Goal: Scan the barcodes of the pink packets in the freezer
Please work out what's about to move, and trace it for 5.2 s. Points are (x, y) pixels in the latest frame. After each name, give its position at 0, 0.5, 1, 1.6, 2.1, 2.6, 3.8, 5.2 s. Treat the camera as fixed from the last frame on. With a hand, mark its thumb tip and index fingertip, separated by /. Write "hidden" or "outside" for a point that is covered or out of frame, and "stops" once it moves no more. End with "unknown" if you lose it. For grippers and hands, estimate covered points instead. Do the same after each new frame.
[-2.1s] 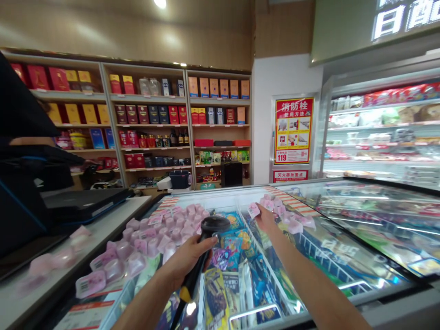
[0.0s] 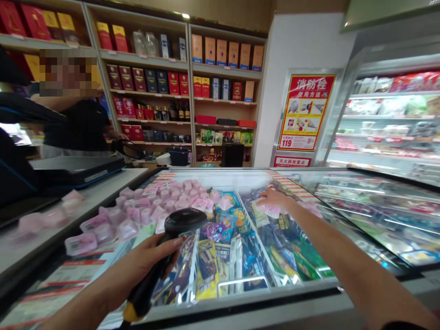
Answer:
black and yellow barcode scanner: (168, 247) (155, 272) (168, 272) (158, 283) (156, 261) (152, 261) (159, 272) (167, 275)
pink packet: (263, 201) (251, 213) (230, 208) (226, 206) (215, 203) hidden hidden hidden
pink packet: hidden hidden (274, 242) (274, 242) (274, 242) (266, 229) (226, 220) hidden
pink packet: hidden hidden (261, 210) (261, 210) (261, 210) (261, 210) (261, 210) (246, 215)
left hand: (184, 240)/(178, 258) (178, 254)/(172, 265) (187, 257)/(183, 270) (174, 275)/(174, 285) (176, 248)/(175, 259) (169, 249)/(164, 265) (179, 261)/(173, 272) (187, 263)/(178, 275)
right hand: (258, 200)/(259, 196) (254, 214)/(251, 208) (236, 205)/(233, 206) (231, 204)/(229, 208) (215, 210)/(217, 202) (275, 219)/(269, 215) (239, 205)/(235, 203) (252, 205)/(250, 204)

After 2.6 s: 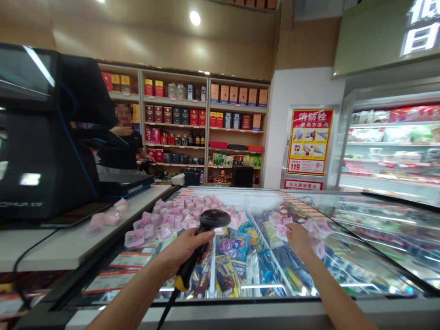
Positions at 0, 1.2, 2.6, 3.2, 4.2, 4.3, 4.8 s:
black and yellow barcode scanner: (204, 238) (209, 246) (215, 247) (217, 248) (216, 243) (216, 244) (220, 246)
pink packet: (283, 231) (251, 219) hidden hidden hidden hidden hidden
pink packet: (276, 218) (276, 218) (264, 220) (250, 214) (246, 220) (246, 220) hidden
pink packet: hidden hidden hidden (289, 222) (273, 218) (271, 218) (258, 214)
left hand: (215, 230)/(210, 244) (223, 239)/(216, 249) (229, 240)/(221, 250) (228, 242)/(221, 254) (228, 236)/(221, 249) (228, 237)/(221, 249) (233, 240)/(227, 251)
right hand: (290, 231)/(284, 228) (256, 217)/(252, 215) (268, 217)/(265, 217) (253, 210)/(251, 209) (273, 216)/(271, 212) (272, 217)/(269, 216) (265, 211)/(263, 209)

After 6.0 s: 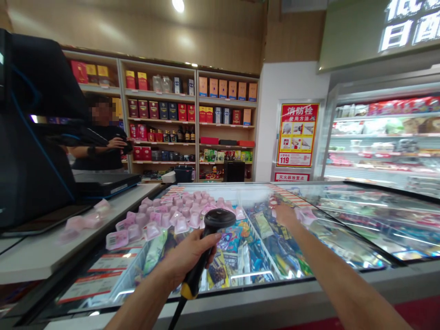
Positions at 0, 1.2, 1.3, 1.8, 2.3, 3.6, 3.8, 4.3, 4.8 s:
black and yellow barcode scanner: (209, 241) (207, 239) (206, 239) (211, 237) (214, 242) (199, 240) (198, 240) (205, 237) (209, 239)
pink packet: (274, 212) (247, 212) (243, 212) (243, 212) (243, 212) hidden hidden hidden hidden
pink packet: hidden hidden hidden hidden (290, 219) (247, 211) (246, 209) (236, 209) (236, 209)
pink packet: hidden hidden hidden hidden hidden (276, 217) (276, 217) (276, 217) (263, 208)
left hand: (220, 232)/(215, 245) (220, 231)/(213, 243) (219, 230)/(212, 242) (224, 227)/(219, 241) (227, 231)/(221, 243) (213, 230)/(207, 244) (210, 231)/(204, 246) (215, 230)/(210, 242) (224, 231)/(216, 245)

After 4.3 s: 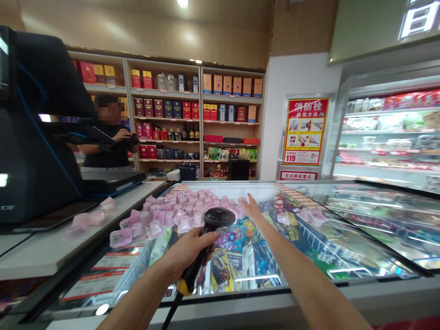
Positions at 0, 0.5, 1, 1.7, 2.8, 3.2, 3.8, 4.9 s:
black and yellow barcode scanner: (208, 239) (213, 242) (217, 247) (209, 239) (221, 242) (220, 240) (201, 248) (194, 245)
pink packet: (283, 217) (270, 209) (257, 210) (262, 207) hidden hidden hidden hidden
pink packet: hidden hidden hidden (319, 221) (311, 213) (283, 211) (277, 215) (232, 220)
left hand: (219, 232)/(214, 245) (228, 234)/(220, 249) (232, 239)/(223, 254) (223, 229)/(217, 244) (234, 232)/(228, 245) (233, 232)/(226, 243) (213, 238)/(210, 248) (209, 235)/(203, 247)
right hand: (244, 200)/(248, 193) (268, 207)/(267, 204) (261, 206)/(250, 205) (262, 202)/(265, 203) (302, 213)/(305, 206) (274, 214)/(273, 207) (276, 218)/(278, 207) (236, 206)/(238, 195)

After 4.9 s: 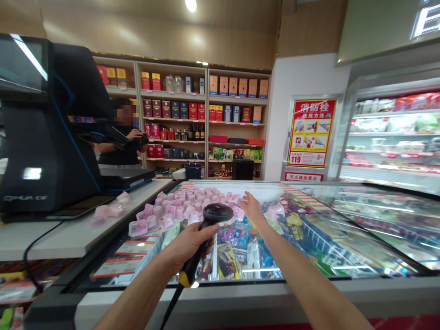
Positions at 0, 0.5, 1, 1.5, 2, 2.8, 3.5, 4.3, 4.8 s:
black and yellow barcode scanner: (207, 234) (214, 234) (216, 236) (216, 232) (208, 232) (214, 232) (212, 232) (186, 235) (201, 215)
pink packet: (271, 213) (268, 212) (260, 204) (256, 206) (250, 206) (250, 209) (250, 209) hidden hidden
pink packet: (279, 209) (279, 209) (279, 209) (279, 209) (279, 209) (277, 201) (264, 205) (250, 210) (250, 210)
left hand: (220, 225)/(214, 236) (226, 226)/(220, 236) (228, 226)/(223, 241) (226, 226)/(225, 238) (220, 222)/(215, 231) (226, 223)/(221, 233) (225, 224)/(219, 236) (196, 221)/(195, 232) (208, 209)/(208, 215)
right hand: (242, 203)/(244, 193) (271, 207)/(270, 205) (264, 200)/(263, 199) (263, 201)/(261, 201) (249, 207)/(250, 202) (274, 199)/(273, 200) (265, 201)/(261, 204) (255, 206)/(255, 207) (250, 208)/(248, 205)

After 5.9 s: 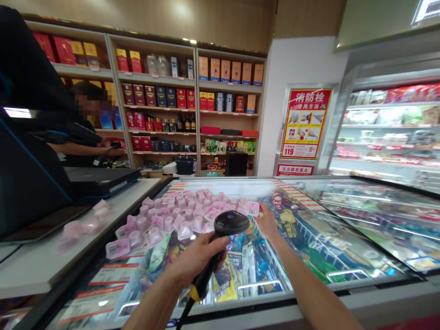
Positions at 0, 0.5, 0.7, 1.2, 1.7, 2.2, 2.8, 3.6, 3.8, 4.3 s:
black and yellow barcode scanner: (219, 246) (207, 234) (205, 236) (203, 240) (214, 237) (210, 230) (206, 235) (217, 236) (211, 233) (199, 237)
pink packet: (253, 208) (300, 209) (299, 209) (301, 217) stops
pink packet: hidden (243, 212) (243, 212) (240, 212) (251, 204) (276, 204) (284, 212) (284, 212) (284, 212) hidden
pink packet: hidden hidden hidden hidden (242, 206) (242, 206) (242, 206) (254, 203) (262, 203) (274, 204)
left hand: (229, 237)/(225, 251) (216, 224)/(215, 236) (216, 226)/(215, 238) (213, 229)/(212, 239) (224, 230)/(222, 239) (219, 222)/(216, 234) (215, 226)/(213, 239) (228, 229)/(224, 239) (221, 226)/(217, 237) (209, 228)/(206, 244)
right hand: (253, 215)/(252, 203) (297, 213)/(304, 212) (291, 212)/(304, 201) (239, 214)/(240, 209) (256, 202)/(254, 207) (275, 209)/(276, 202) (240, 209)/(243, 202) (260, 198)/(252, 205) (260, 202)/(262, 200) (270, 208)/(271, 201)

